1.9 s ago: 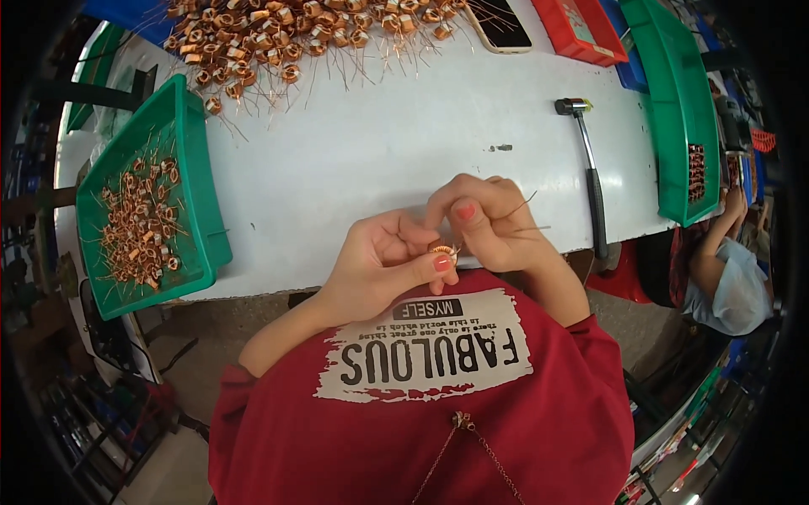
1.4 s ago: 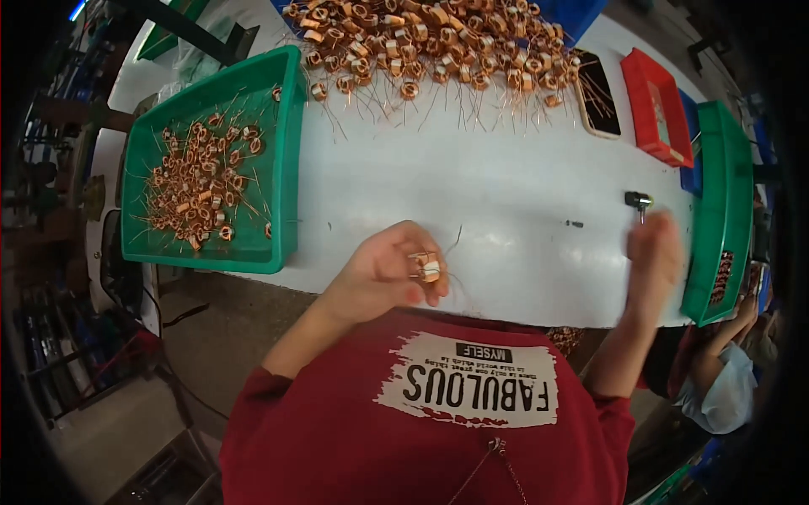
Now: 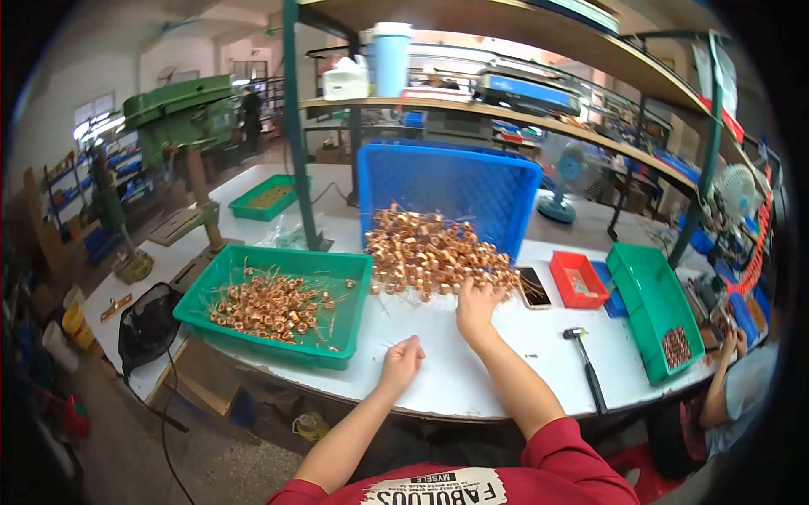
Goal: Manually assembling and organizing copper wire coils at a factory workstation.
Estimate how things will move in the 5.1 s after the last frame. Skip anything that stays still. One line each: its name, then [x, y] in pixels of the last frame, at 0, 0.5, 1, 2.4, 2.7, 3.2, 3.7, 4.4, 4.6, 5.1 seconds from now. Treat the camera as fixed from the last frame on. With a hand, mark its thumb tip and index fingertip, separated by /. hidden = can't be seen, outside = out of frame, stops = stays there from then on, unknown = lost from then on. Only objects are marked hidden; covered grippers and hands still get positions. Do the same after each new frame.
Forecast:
copper wire coil: hidden hidden hidden [449, 397] [449, 402] [449, 409] [454, 424] [442, 400] [443, 386] hidden
copper wire coil: hidden [491, 365] [463, 367] [475, 397] [477, 398] [477, 404] [477, 419] [452, 402] [452, 386] hidden
left hand: [414, 339]/[421, 359] [441, 356]/[454, 356] [457, 366]/[460, 359] [471, 398]/[473, 391] [477, 408]/[476, 397] [477, 417]/[472, 405] [480, 436]/[473, 424] [470, 414]/[471, 399] [474, 389]/[473, 382] [441, 353]/[439, 361]
right hand: [469, 293]/[471, 287] [499, 365]/[508, 353] [492, 380]/[495, 357] [469, 433]/[480, 364] [476, 429]/[475, 361] [472, 402]/[462, 380] [496, 393]/[486, 402] [542, 348]/[533, 353] [496, 325]/[494, 332] [465, 304]/[474, 295]

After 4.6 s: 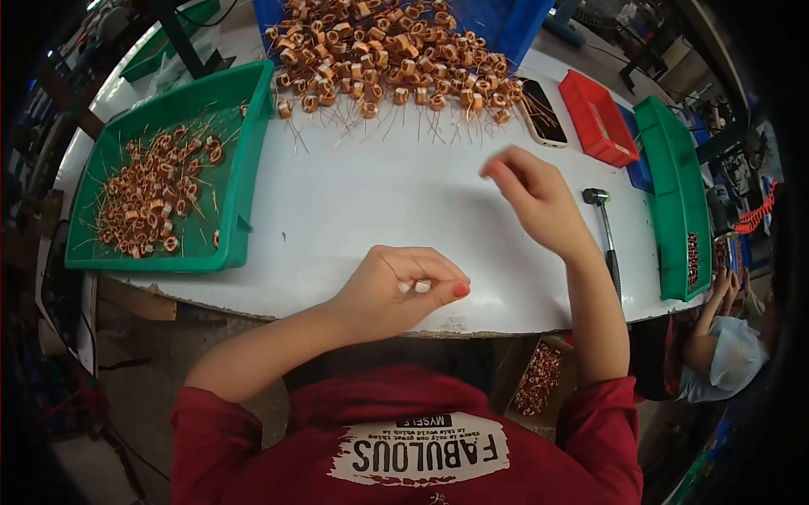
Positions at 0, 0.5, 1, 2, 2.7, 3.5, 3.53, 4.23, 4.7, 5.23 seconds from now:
copper wire coil: [406, 287] hidden hidden [410, 298] [405, 315] [419, 326] [420, 327] [425, 326] [427, 355] [387, 352]
copper wire coil: [422, 287] hidden hidden hidden hidden hidden hidden [441, 325] [443, 360] [400, 358]
copper wire coil: hidden hidden [462, 191] [444, 263] [442, 328] [469, 334] [471, 336] [474, 325] [469, 362] [425, 366]
left hand: [460, 295]/[458, 282] [400, 220]/[397, 234] [402, 223]/[400, 239] [427, 262]/[430, 240] [435, 344]/[449, 317] [463, 353]/[459, 321] [464, 354]/[460, 322] [468, 342]/[460, 317] [476, 378]/[471, 351] [421, 381]/[417, 342]
right hand: [501, 171]/[495, 180] [441, 120]/[455, 108] [485, 220]/[492, 195] [476, 292]/[484, 239] [437, 378]/[474, 237] [462, 393]/[491, 248] [460, 395]/[490, 248] [490, 366]/[482, 245] [467, 354]/[449, 340] [684, 293]/[674, 289]

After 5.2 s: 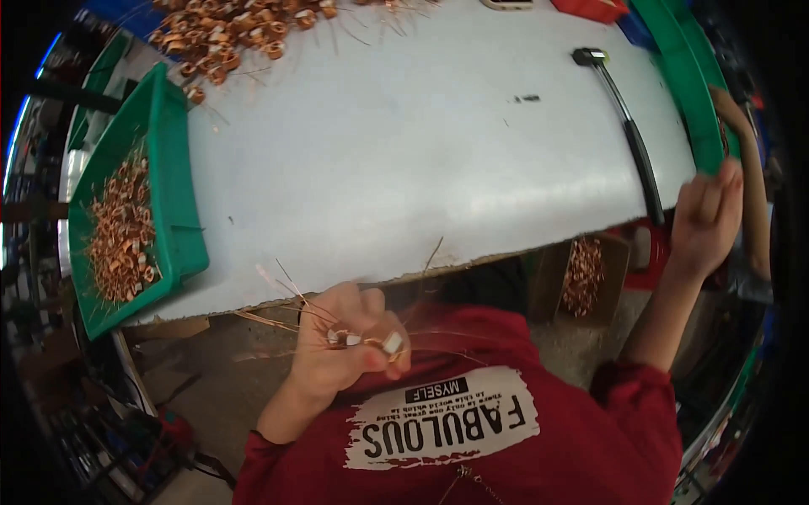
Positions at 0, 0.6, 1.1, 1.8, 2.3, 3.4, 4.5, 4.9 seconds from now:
copper wire coil: [336, 338] [355, 228] [354, 204] [330, 165] [302, 189] [325, 258] [336, 316] [340, 321]
copper wire coil: [354, 341] [366, 258] [375, 201] hidden hidden hidden hidden hidden
copper wire coil: [391, 343] [418, 238] [397, 199] hidden hidden hidden hidden hidden
copper wire coil: hidden hidden hidden hidden hidden [358, 95] [366, 248] [378, 257]
left hand: [389, 363]/[372, 314] [432, 243]/[432, 186] [422, 217]/[419, 187] [372, 176]/[357, 162] [334, 178]/[319, 174] [313, 171]/[345, 208] [342, 248]/[362, 204] [354, 263]/[390, 232]
right hand: [731, 176]/[718, 170] [577, 125]/[554, 142] [558, 119]/[537, 134] [378, 67]/[385, 77] outside [371, 111]/[368, 71] [400, 299]/[383, 169] [401, 319]/[378, 143]

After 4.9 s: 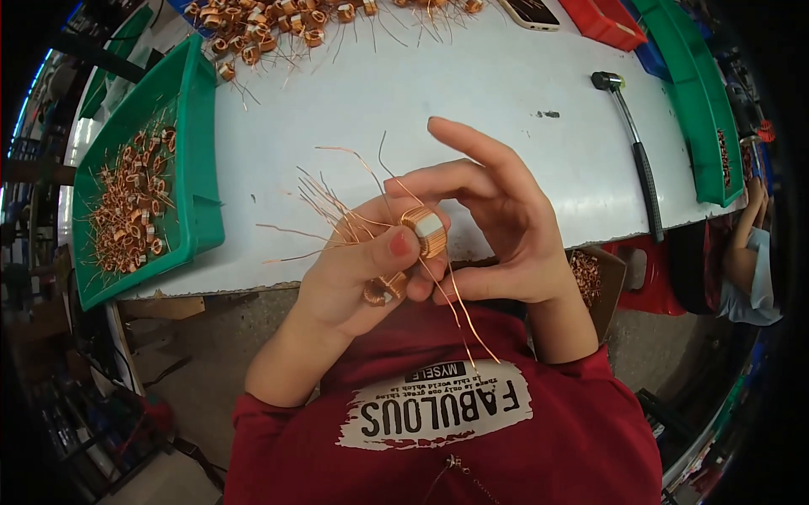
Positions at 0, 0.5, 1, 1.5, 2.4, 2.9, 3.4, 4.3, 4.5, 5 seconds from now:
copper wire coil: [380, 290] [398, 306] [404, 310] [415, 309] [424, 285] [350, 348] [386, 224] [339, 199] [349, 204] [349, 214]
copper wire coil: [423, 232] [448, 252] [455, 251] [460, 257] [460, 292] [370, 303] [408, 215] hidden hidden hidden
left hand: [404, 233]/[435, 211] [428, 265]/[445, 237] [442, 260]/[452, 230] [444, 272]/[444, 239] [467, 304]/[455, 272] [379, 314]/[369, 280] [433, 237]/[431, 216] [331, 135]/[347, 161] [346, 146]/[364, 170] [345, 164]/[367, 160]
right hand: [432, 298]/[436, 128] [474, 285]/[485, 108] [452, 314]/[457, 149] [454, 320]/[466, 108] [458, 251]/[424, 255] [713, 180]/[693, 178] [631, 158]/[607, 174] outside outside outside

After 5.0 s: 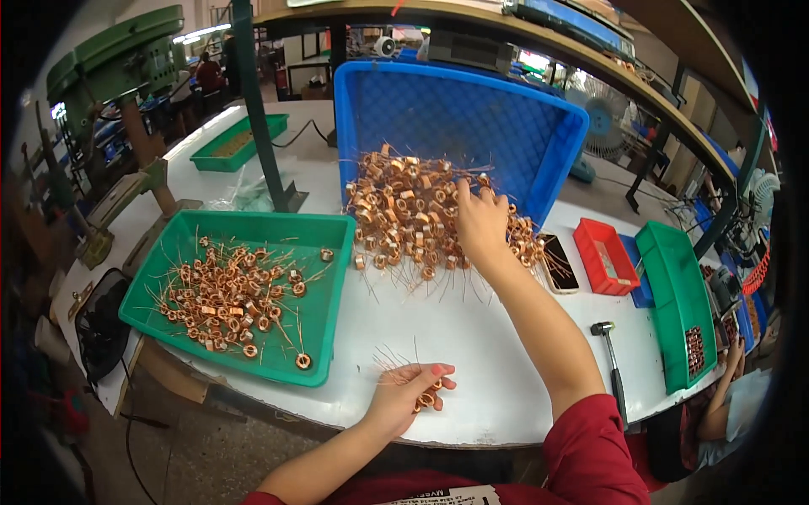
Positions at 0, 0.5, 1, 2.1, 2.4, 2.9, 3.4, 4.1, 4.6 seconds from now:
copper wire coil: [425, 399] [434, 388] [422, 405] [433, 423] [442, 423] [470, 428] [474, 441] [279, 334] hidden
copper wire coil: hidden hidden hidden [547, 390] [552, 393] [556, 397] [512, 411] [541, 405] [525, 407]
left hand: [435, 370]/[445, 370] [459, 389]/[460, 370] [443, 385]/[446, 378] [464, 392]/[467, 375] [469, 393]/[470, 379] [491, 409]/[489, 404] [498, 414]/[500, 403] [293, 287]/[300, 260] [427, 395]/[432, 368]
right hand: [463, 209]/[463, 181] [460, 210]/[457, 185] [504, 233]/[502, 217] [549, 395]/[558, 385] [555, 400]/[564, 389] [556, 406]/[567, 393] [513, 423]/[529, 402] [538, 413]/[552, 400] [521, 420]/[536, 406]

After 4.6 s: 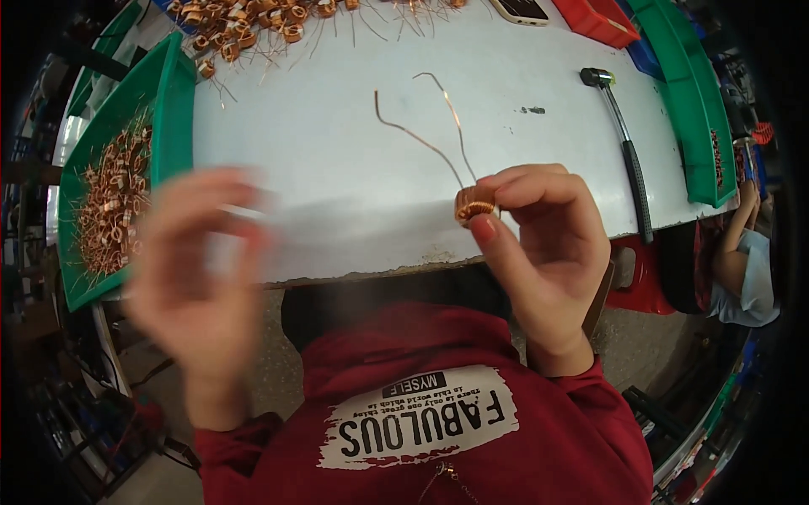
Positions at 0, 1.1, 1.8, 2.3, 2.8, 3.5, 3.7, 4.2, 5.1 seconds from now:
copper wire coil: [477, 207] [371, 283] [383, 313] [409, 295] [419, 303] [419, 349] [430, 349] [372, 310] hidden
left hand: [263, 228]/[230, 180] [354, 299]/[362, 238] [377, 338]/[385, 284] [409, 317]/[409, 278] [422, 328]/[418, 284] [430, 352]/[430, 311] [432, 361]/[429, 327] [382, 342]/[363, 294] [359, 210]/[383, 246]
right hand: [474, 234]/[497, 204] [393, 343]/[382, 184] [388, 364]/[420, 163] [426, 348]/[442, 166] [421, 377]/[416, 168] [404, 324]/[386, 306] [438, 303]/[433, 325] [675, 115]/[644, 122] outside

